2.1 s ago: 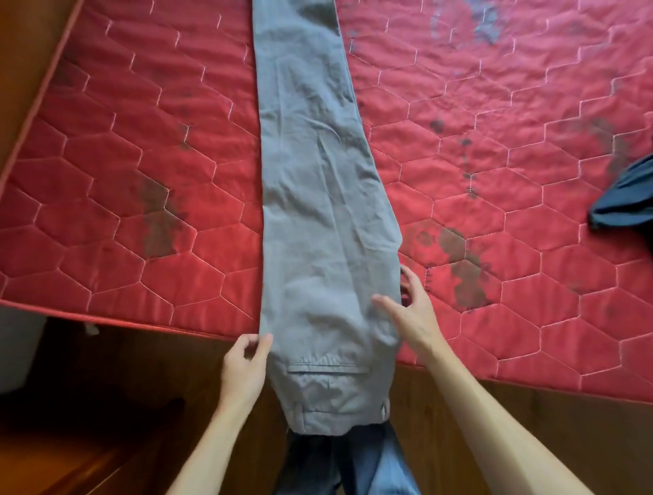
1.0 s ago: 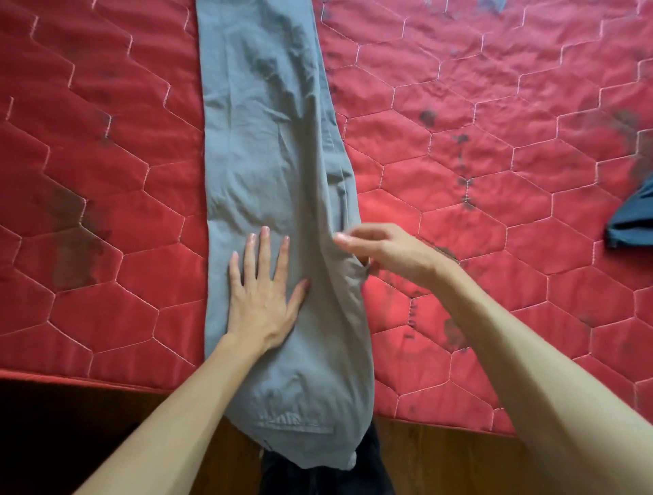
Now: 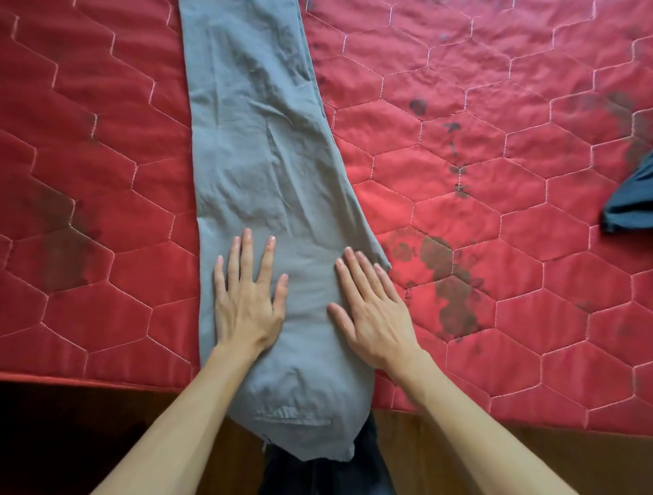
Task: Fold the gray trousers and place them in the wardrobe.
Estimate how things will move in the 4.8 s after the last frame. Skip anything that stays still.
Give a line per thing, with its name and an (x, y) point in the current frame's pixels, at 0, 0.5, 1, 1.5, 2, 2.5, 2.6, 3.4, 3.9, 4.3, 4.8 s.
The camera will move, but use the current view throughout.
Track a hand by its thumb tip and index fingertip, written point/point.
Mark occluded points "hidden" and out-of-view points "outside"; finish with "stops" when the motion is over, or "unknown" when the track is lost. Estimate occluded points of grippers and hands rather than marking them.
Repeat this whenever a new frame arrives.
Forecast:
gray trousers: (271, 184) (271, 184) (275, 217) (258, 212) (265, 176) (265, 192) (266, 200) (272, 208) (264, 206) (239, 219) (255, 137)
left hand: (280, 278)/(265, 240) (237, 384)/(199, 365) (255, 417)/(242, 406) (195, 460)/(176, 408) (195, 243)/(200, 249) (222, 299)/(214, 296) (228, 302)/(215, 314) (260, 285)/(219, 248) (228, 324)/(218, 363) (115, 317)/(152, 311) (173, 130)/(164, 163)
right hand: (336, 301)/(345, 260) (368, 384)/(377, 383) (327, 456)/(328, 441) (333, 453)/(357, 376) (332, 198)/(325, 228) (348, 274)/(364, 305) (365, 285)/(373, 318) (297, 280)/(310, 234) (330, 310)/(367, 315) (354, 300)/(376, 246) (333, 133)/(327, 141)

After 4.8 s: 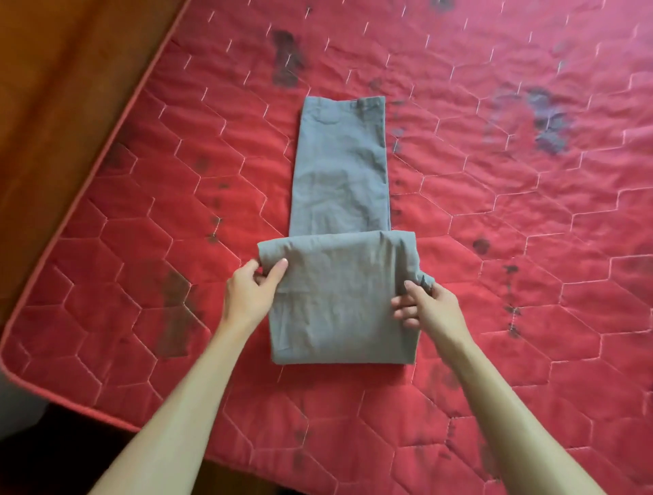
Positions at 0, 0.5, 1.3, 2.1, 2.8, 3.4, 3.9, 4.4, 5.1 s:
gray trousers: (343, 270) (341, 261) (344, 259) (347, 309) (346, 245) (344, 247) (352, 220) (351, 222) (353, 190)
left hand: (283, 261)/(270, 282) (287, 252)/(276, 235) (312, 253)/(285, 222) (279, 336)/(284, 303) (313, 244)/(285, 212) (304, 222)/(283, 210) (312, 201)/(287, 176) (318, 220)/(285, 207) (276, 167)/(290, 181)
right hand: (408, 281)/(402, 285) (404, 273)/(416, 253) (395, 263)/(417, 248) (413, 346)/(435, 307) (398, 254)/(398, 227) (369, 229)/(405, 218) (394, 194)/(415, 166) (383, 223)/(418, 208) (422, 186)/(409, 204)

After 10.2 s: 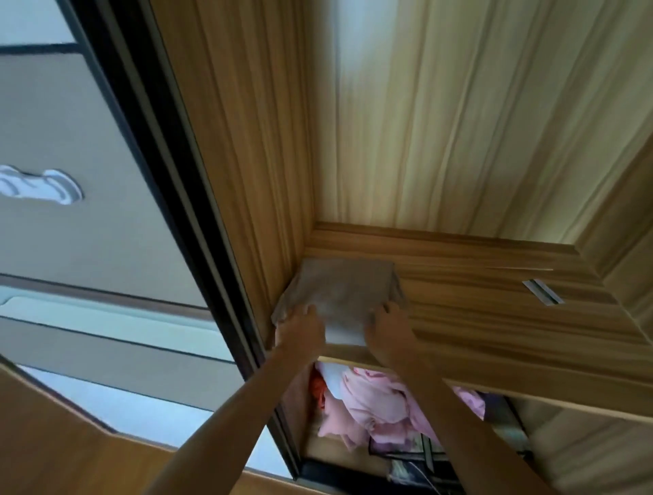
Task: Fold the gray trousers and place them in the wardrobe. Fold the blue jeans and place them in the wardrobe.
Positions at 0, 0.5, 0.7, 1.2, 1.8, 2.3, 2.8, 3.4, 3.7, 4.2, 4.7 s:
left hand: (319, 323)/(311, 312) (247, 413)/(240, 406) (157, 494)/(154, 487) unknown
right hand: (369, 324)/(376, 324) (303, 401)/(297, 400) (227, 459)/(221, 446) outside unknown

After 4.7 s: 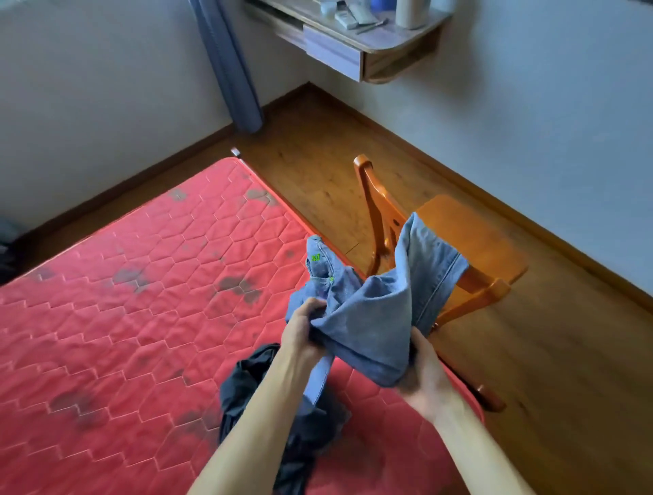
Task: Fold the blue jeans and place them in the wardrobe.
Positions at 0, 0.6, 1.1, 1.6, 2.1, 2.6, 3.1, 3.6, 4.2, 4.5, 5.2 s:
blue jeans: (372, 311) (200, 311) outside outside outside outside hidden outside outside outside outside
left hand: (331, 311)/(336, 312) outside unknown
right hand: (389, 325)/(359, 328) (197, 410)/(250, 288) unknown

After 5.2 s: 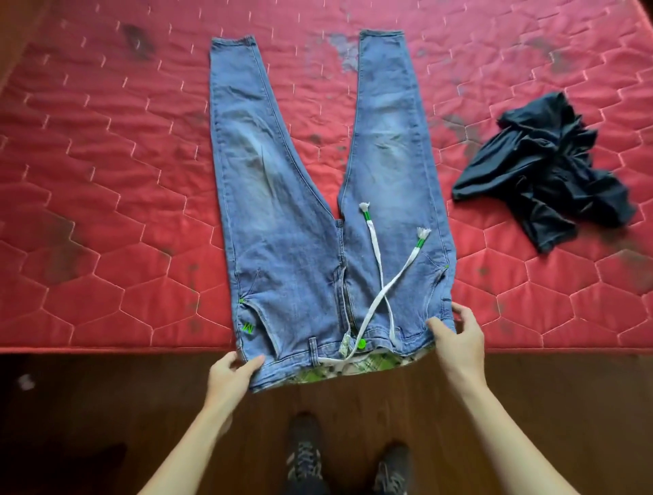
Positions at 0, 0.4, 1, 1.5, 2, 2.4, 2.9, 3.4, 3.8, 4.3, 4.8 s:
blue jeans: (339, 233) (289, 212) (274, 215) (276, 215) (273, 199) (279, 189) (272, 130) (239, 81) (241, 117) (245, 128) (256, 151)
left hand: (263, 361)/(259, 360) (254, 337)/(265, 340) (254, 354)/(241, 351) (252, 365)/(244, 379) (237, 291)/(231, 277) (272, 169)/(265, 179) (273, 83)/(284, 91) (222, 11)/(236, 20) (204, 24)/(211, 22) (221, 83)/(217, 98) (238, 116)/(235, 106)
right hand: (428, 319)/(439, 306) (258, 313)/(248, 294) (290, 366)/(277, 341) (321, 332)/(345, 299) (305, 261)/(325, 249) (300, 172)/(309, 174) (293, 74)/(286, 85) (249, 10)/(241, 10) (237, 33)/(238, 28) (256, 70)/(257, 76) (272, 114)/(269, 116)

